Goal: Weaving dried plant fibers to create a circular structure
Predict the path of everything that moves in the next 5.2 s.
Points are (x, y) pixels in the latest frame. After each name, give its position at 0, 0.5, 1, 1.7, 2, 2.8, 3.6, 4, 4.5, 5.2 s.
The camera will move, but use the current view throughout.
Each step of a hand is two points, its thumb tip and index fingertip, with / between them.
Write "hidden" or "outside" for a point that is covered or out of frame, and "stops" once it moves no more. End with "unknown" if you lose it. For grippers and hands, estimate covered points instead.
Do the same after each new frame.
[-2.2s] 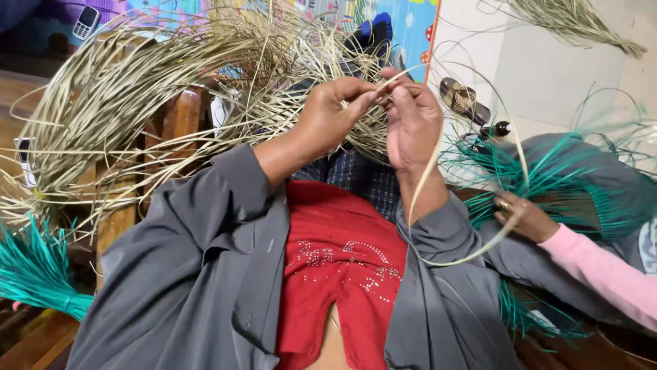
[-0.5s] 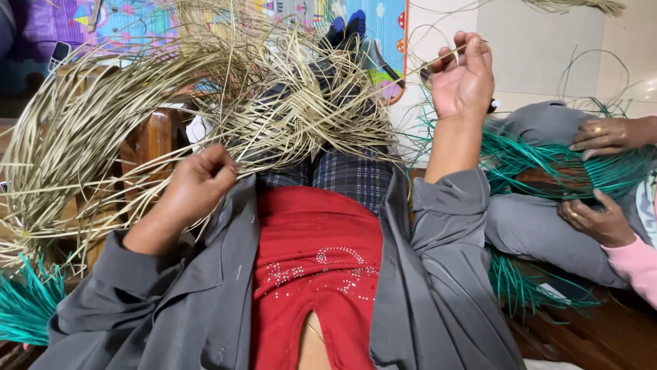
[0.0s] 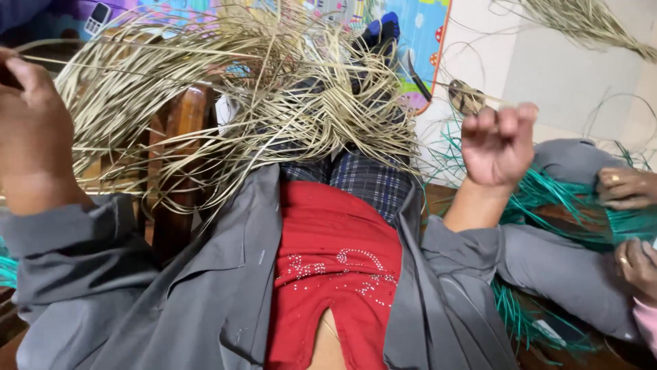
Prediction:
single long dried fiber strip: (277, 64) (308, 105) (378, 153) (369, 84) (302, 124) (309, 128) (306, 146) (317, 149) (316, 142) (319, 146)
circular straw weaving with loose strands: (337, 103) (337, 103) (337, 103) (337, 103) (337, 103) (308, 134) (309, 146) stops
left hand: (13, 63)/(20, 65) (32, 33)/(43, 6) (359, 129)/(356, 86) (115, 97)/(120, 85) (270, 121)/(275, 100) (292, 132)/(288, 142) (293, 156)/(290, 158) (306, 156)/(303, 162) (307, 155)/(306, 159) (310, 159)/(306, 166)
right hand: (530, 120)/(523, 117) (469, 87)/(463, 81) (361, 102)/(363, 95) (412, 87)/(410, 95) (327, 123)/(320, 112) (448, 86)/(458, 47) (305, 178)/(318, 181) (307, 183)/(317, 184) (317, 157)/(306, 144) (307, 150)/(304, 144)

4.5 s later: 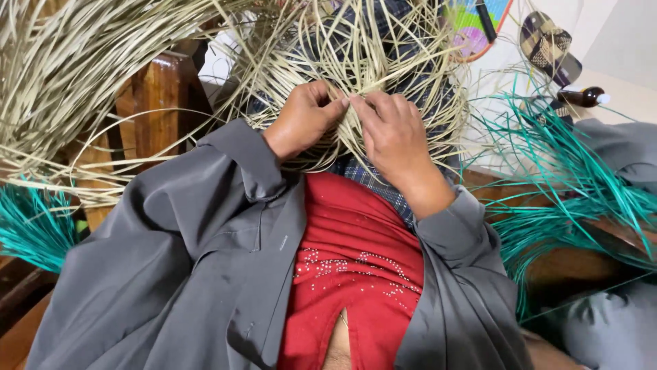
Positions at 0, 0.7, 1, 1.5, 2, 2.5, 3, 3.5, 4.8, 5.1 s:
single long dried fiber strip: (361, 91) (364, 94) (366, 95) (367, 97) (370, 97) (374, 105) hidden hidden hidden hidden
left hand: (346, 105)/(344, 109) (349, 109)/(343, 117) (347, 112)/(340, 121) (347, 114)/(347, 116) (352, 109)/(351, 113) (358, 114)/(356, 119) (358, 119)/(356, 124) (360, 117)/(359, 122) (354, 119)/(348, 124) (353, 116)/(352, 123)
right hand: (361, 116)/(350, 95) (350, 104)/(347, 94) (357, 105)/(357, 101) (353, 139)/(359, 142) (402, 141)/(398, 138) (365, 133)/(370, 132) (388, 103)/(380, 77) (362, 99)/(357, 101) (353, 95)/(352, 94) (364, 108)/(355, 105)

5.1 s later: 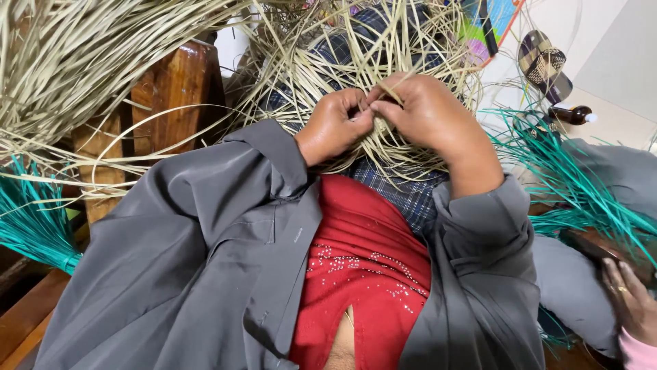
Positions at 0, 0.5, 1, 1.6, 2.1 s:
left hand: (367, 116)/(365, 123) (370, 103)/(367, 104) (372, 104)/(370, 106) (371, 107)/(370, 110) (374, 115)/(366, 118)
right hand: (381, 109)/(372, 105) (378, 133)/(381, 138) (440, 119)/(435, 126) (395, 130)/(388, 129) (391, 113)/(385, 106)

